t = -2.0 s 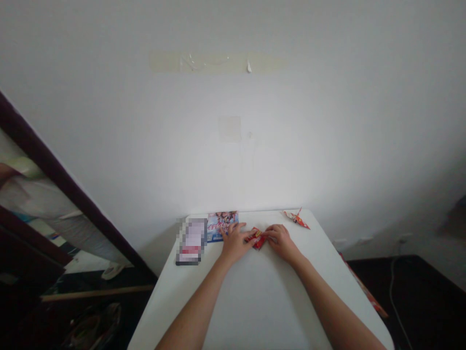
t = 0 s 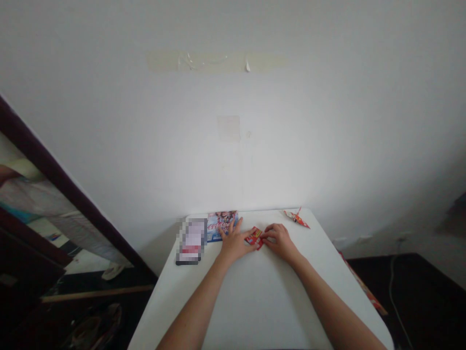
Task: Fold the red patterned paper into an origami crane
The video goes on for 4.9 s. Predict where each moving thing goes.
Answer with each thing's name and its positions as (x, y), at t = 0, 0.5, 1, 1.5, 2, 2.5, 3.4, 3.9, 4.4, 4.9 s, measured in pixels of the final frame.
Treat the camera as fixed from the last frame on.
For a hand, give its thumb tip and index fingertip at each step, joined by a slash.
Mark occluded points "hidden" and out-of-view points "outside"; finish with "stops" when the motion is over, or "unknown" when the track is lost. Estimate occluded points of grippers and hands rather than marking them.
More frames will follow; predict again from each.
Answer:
left hand: (259, 247)/(256, 230) (258, 247)/(255, 228) (260, 247)/(253, 228) (259, 247)/(253, 228) (259, 245)/(253, 227) (260, 246)/(253, 227) (259, 246)/(254, 227) (259, 247)/(254, 229) (258, 246)/(253, 232) (250, 250)/(247, 238)
right hand: (264, 240)/(260, 237) (266, 240)/(260, 231) (266, 240)/(257, 228) (266, 241)/(258, 228) (266, 240)/(261, 232) (266, 240)/(269, 240) (263, 237)/(256, 230) stops

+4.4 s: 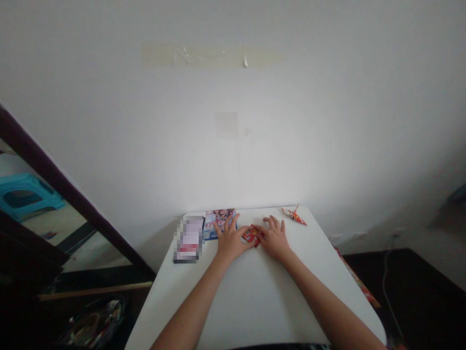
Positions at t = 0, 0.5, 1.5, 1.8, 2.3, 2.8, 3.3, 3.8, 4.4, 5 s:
left hand: (256, 243)/(250, 230) (248, 247)/(245, 236) (250, 236)/(250, 226) (250, 236)/(251, 226) (251, 236)/(251, 227) (251, 238)/(251, 226) (251, 243)/(252, 230) (251, 240)/(252, 228) (253, 247)/(254, 232) (254, 251)/(253, 233)
right hand: (259, 235)/(255, 226) (258, 234)/(255, 226) (258, 234)/(255, 226) (258, 233)/(254, 225) (262, 234)/(265, 236) (264, 235)/(267, 234) (262, 235)/(261, 233) stops

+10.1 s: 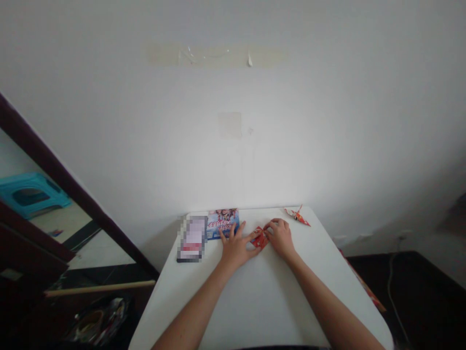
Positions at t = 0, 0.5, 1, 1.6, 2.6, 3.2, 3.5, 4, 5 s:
right hand: (267, 231)/(265, 229) (267, 233)/(264, 232) (266, 232)/(265, 232) (265, 234)/(264, 233) (264, 239)/(263, 233) (264, 246)/(263, 233) (263, 249)/(263, 232) (266, 234)/(265, 232) (265, 241)/(264, 231)

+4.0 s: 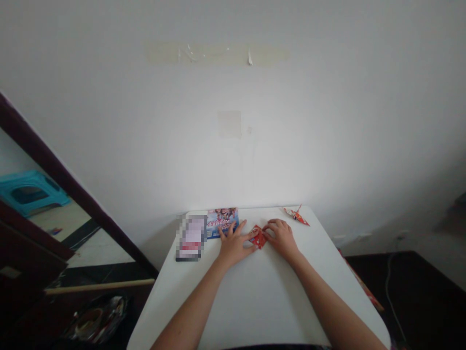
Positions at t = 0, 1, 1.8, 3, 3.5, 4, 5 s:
left hand: (257, 248)/(258, 233) (258, 248)/(257, 233) (257, 248)/(256, 233) (257, 247)/(256, 233) (251, 247)/(255, 235) (249, 245)/(249, 238) (249, 240)/(249, 241)
right hand: (264, 233)/(263, 231) (264, 240)/(263, 230) (264, 233)/(264, 231) (265, 230)/(262, 228) (262, 239)/(258, 231) (262, 240)/(255, 238) (258, 245)/(258, 242)

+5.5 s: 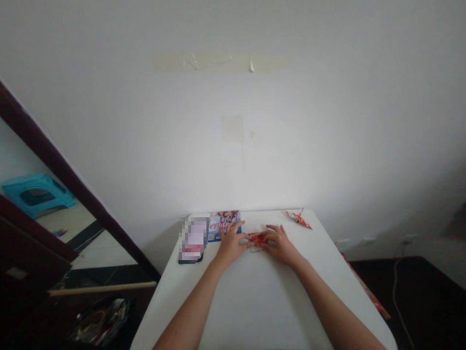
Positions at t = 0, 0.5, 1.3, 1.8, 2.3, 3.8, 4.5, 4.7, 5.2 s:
right hand: (261, 245)/(261, 248) (261, 247)/(259, 245) (261, 241)/(260, 239) (261, 239)/(261, 240) (260, 238)/(262, 240) (261, 239)/(262, 240) (261, 239)/(261, 238) stops

